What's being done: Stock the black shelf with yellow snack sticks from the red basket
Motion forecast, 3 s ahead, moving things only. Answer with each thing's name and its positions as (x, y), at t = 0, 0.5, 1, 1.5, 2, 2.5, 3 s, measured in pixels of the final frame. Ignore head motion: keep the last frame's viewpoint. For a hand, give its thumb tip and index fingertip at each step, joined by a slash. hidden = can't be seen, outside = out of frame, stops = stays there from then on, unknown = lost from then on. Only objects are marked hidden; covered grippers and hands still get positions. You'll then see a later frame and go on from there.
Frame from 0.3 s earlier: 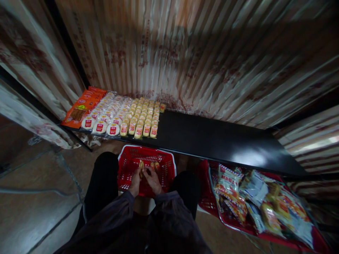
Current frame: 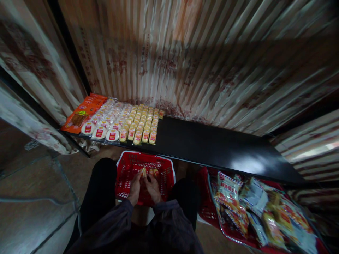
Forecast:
yellow wrapped snack stick: (144, 173) (148, 168) (158, 158) (166, 146) (168, 140) (168, 134) (167, 131)
left hand: (140, 173)/(142, 174) (144, 170)/(145, 168) (152, 162)/(155, 158) (160, 151)/(163, 148) (164, 145)/(167, 144) (165, 141)/(168, 140) (168, 137)/(171, 136)

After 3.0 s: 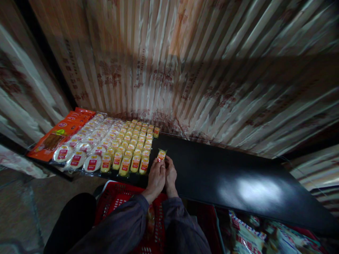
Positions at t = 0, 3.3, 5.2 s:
yellow wrapped snack stick: (161, 157) (155, 138) (155, 138)
left hand: (162, 165)/(166, 163) (163, 158)/(163, 153) (129, 223)/(133, 219)
right hand: (163, 162)/(165, 157) (160, 152)/(161, 148) (131, 220)/(132, 221)

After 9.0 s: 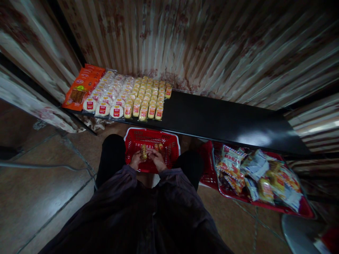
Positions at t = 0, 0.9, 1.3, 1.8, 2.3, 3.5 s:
yellow wrapped snack stick: (144, 152) (145, 152) (148, 152) (149, 152) (151, 148) (173, 121)
left hand: (145, 151)/(145, 150) (145, 151)/(143, 151) (146, 153)/(146, 153) (147, 152)/(146, 152) (150, 152)/(149, 150) (167, 127)/(171, 123)
right hand: (148, 153)/(147, 150) (148, 153)/(148, 153) (147, 155)/(147, 153) (149, 154)/(149, 151) (153, 150)/(152, 148) (174, 126)/(174, 123)

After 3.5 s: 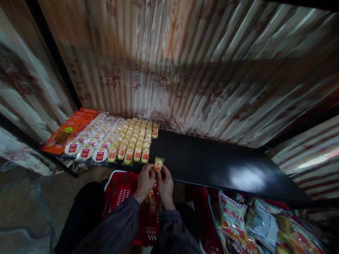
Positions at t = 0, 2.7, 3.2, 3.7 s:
yellow wrapped snack stick: (158, 165) (156, 137) stops
left hand: (152, 172)/(156, 168) (163, 145)/(165, 139) unknown
right hand: (159, 170)/(161, 166) (157, 143)/(156, 139) (158, 143)/(156, 139) (160, 149)/(157, 143)

